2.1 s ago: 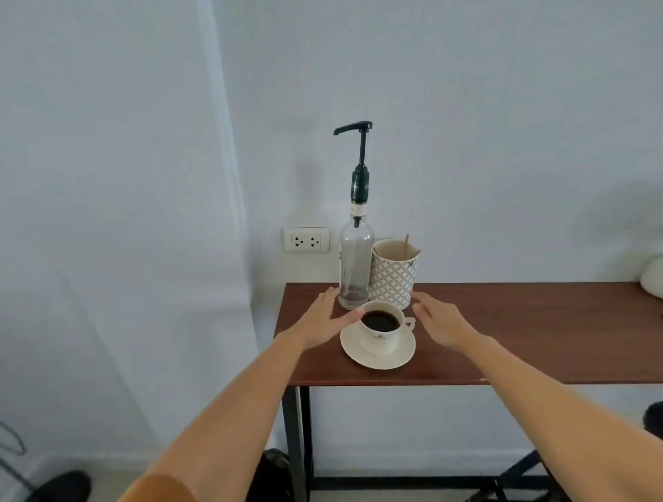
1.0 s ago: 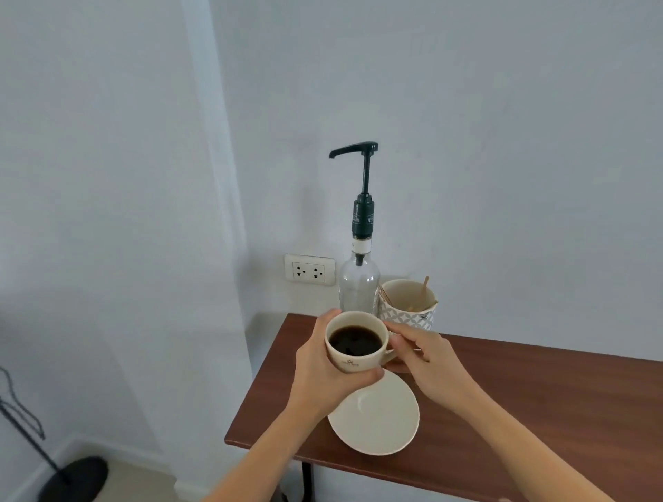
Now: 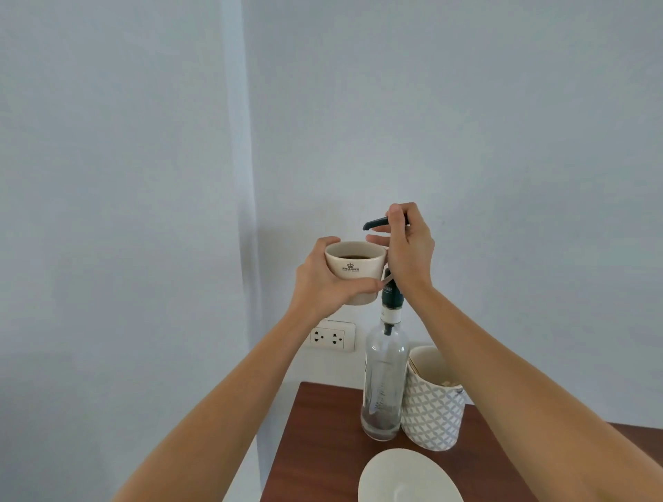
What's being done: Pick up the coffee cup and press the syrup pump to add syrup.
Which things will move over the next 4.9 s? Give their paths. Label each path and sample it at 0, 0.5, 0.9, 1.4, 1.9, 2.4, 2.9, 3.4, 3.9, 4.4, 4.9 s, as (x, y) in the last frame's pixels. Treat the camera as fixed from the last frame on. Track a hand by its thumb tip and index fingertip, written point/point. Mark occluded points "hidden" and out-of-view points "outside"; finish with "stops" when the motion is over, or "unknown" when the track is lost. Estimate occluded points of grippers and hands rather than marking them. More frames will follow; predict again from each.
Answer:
right hand: (398, 205)/(387, 221) (399, 212)/(389, 224) (400, 214)/(388, 226) (400, 216)/(387, 226) (399, 219)/(387, 226) stops

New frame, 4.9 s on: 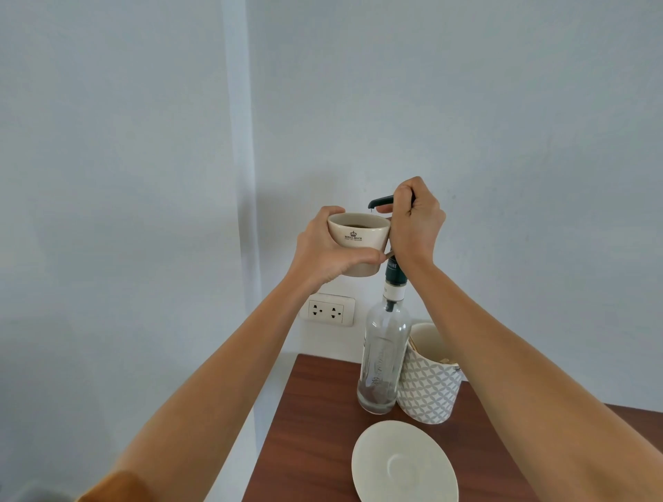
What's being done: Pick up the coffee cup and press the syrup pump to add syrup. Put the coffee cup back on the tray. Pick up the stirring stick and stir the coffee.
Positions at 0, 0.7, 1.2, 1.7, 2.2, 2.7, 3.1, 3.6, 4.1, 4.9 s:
white coffee cup: (358, 241) (359, 244) (359, 262) (389, 381) (411, 450) (410, 462) stops
wooden stirring stick: hidden hidden hidden hidden hidden hidden (454, 345) (442, 430) (415, 414) (412, 415)
left hand: (383, 255)/(349, 212) (383, 258)/(349, 215) (385, 280)/(348, 229) (420, 424)/(385, 354) outside/(407, 416) outside/(394, 417) (444, 497)/(394, 417) stops
right hand: (407, 193)/(395, 201) (407, 194)/(395, 205) (425, 231)/(414, 238) (437, 374)/(412, 373) (452, 441)/(428, 430) (459, 402)/(467, 377) (458, 345)/(454, 344) (456, 384)/(455, 395) (410, 404)/(416, 427) (405, 404)/(410, 425)

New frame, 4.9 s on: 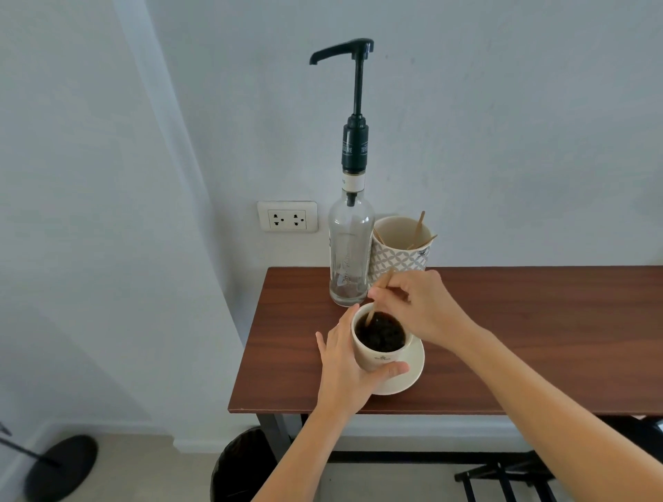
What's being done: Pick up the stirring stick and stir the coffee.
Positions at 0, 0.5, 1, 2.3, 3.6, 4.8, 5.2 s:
wooden stirring stick: (379, 298) (395, 286) (403, 298) (382, 309) (386, 288) (393, 288) (396, 288)
right hand: (371, 289)/(377, 307) (387, 280)/(397, 295) (393, 287)/(405, 302) (375, 297)/(378, 311) (377, 282)/(388, 301) (385, 276)/(396, 291) (389, 274)/(400, 289)

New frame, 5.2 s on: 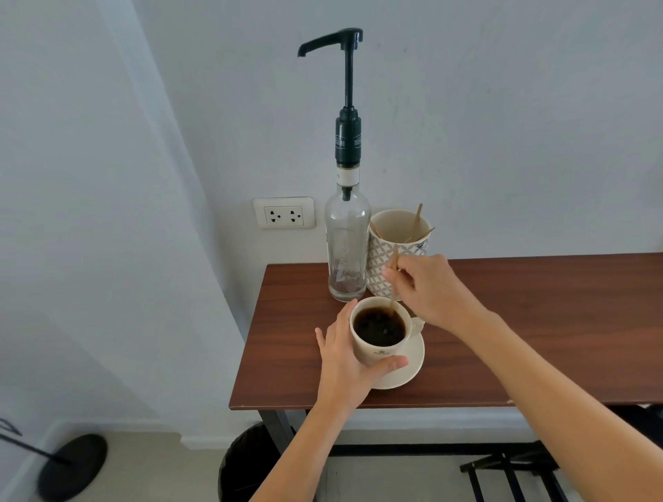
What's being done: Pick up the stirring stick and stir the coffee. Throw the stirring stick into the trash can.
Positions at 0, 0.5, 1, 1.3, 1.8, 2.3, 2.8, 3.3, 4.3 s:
wooden stirring stick: (394, 282) (395, 295) (374, 297) (390, 301) (377, 291) (397, 286) (391, 300) (382, 294) (409, 250)
left hand: (410, 353)/(364, 299) (410, 354)/(364, 300) (410, 355)/(364, 300) (410, 354)/(365, 300) (410, 355)/(365, 301) (411, 354)/(367, 301) (410, 354)/(366, 301) (409, 354)/(366, 301) (222, 307)/(214, 285)
right hand: (386, 268)/(397, 283) (386, 280)/(394, 296) (367, 288)/(371, 303) (382, 286)/(388, 301) (370, 282)/(374, 297) (388, 275)/(400, 291) (383, 288)/(389, 303) (376, 283)/(381, 299) (426, 228)/(413, 243)

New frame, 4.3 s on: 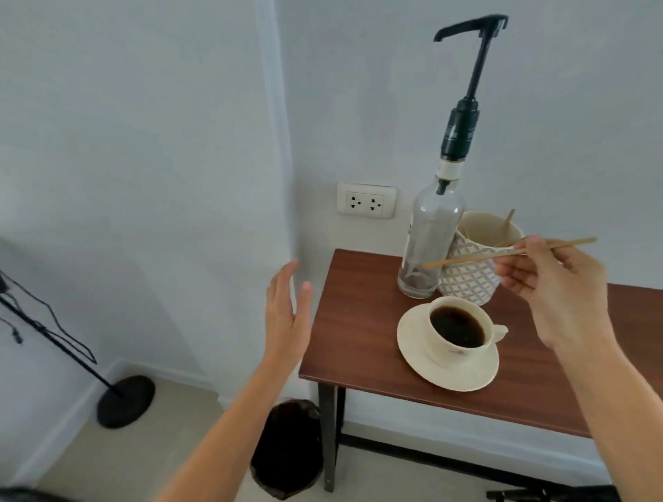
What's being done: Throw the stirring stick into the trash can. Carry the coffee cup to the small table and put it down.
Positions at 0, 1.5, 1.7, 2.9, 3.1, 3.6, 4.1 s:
white coffee cup: (458, 331) (458, 331) (458, 331) (454, 375) (453, 390) (426, 433) outside
white saucer: (446, 349) (446, 349) (446, 349) (443, 390) (442, 405) (414, 439) outside
left hand: (306, 279)/(297, 258) (303, 287)/(309, 257) (395, 337)/(384, 293) (436, 410)/(410, 342) (435, 426)/(413, 356) outside/(384, 422) outside
right hand: (534, 232)/(518, 245) (318, 344)/(322, 336) (460, 388)/(453, 381) (468, 423)/(492, 384) (470, 442)/(494, 398) (463, 485)/(464, 411) outside

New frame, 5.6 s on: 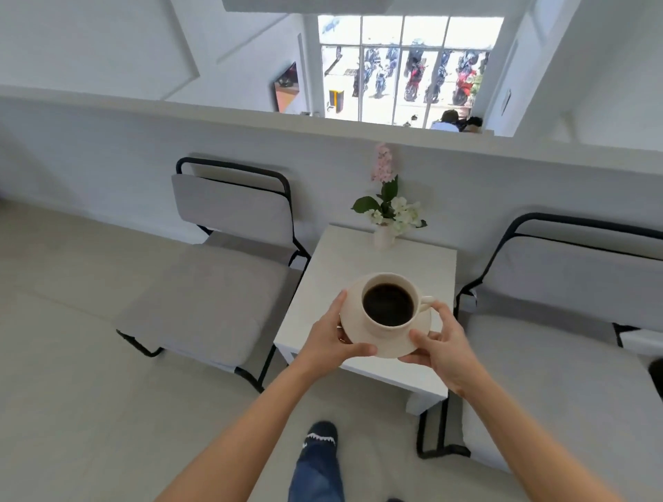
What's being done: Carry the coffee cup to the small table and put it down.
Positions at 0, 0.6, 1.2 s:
white coffee cup: (390, 306) (376, 271) (375, 301)
white saucer: (385, 320) (374, 278) (374, 304)
left hand: (380, 349)/(357, 285) (368, 295)/(363, 257) (366, 321)/(360, 293)
right hand: (409, 333)/(416, 301) (386, 290)/(400, 273) (382, 315)/(394, 301)

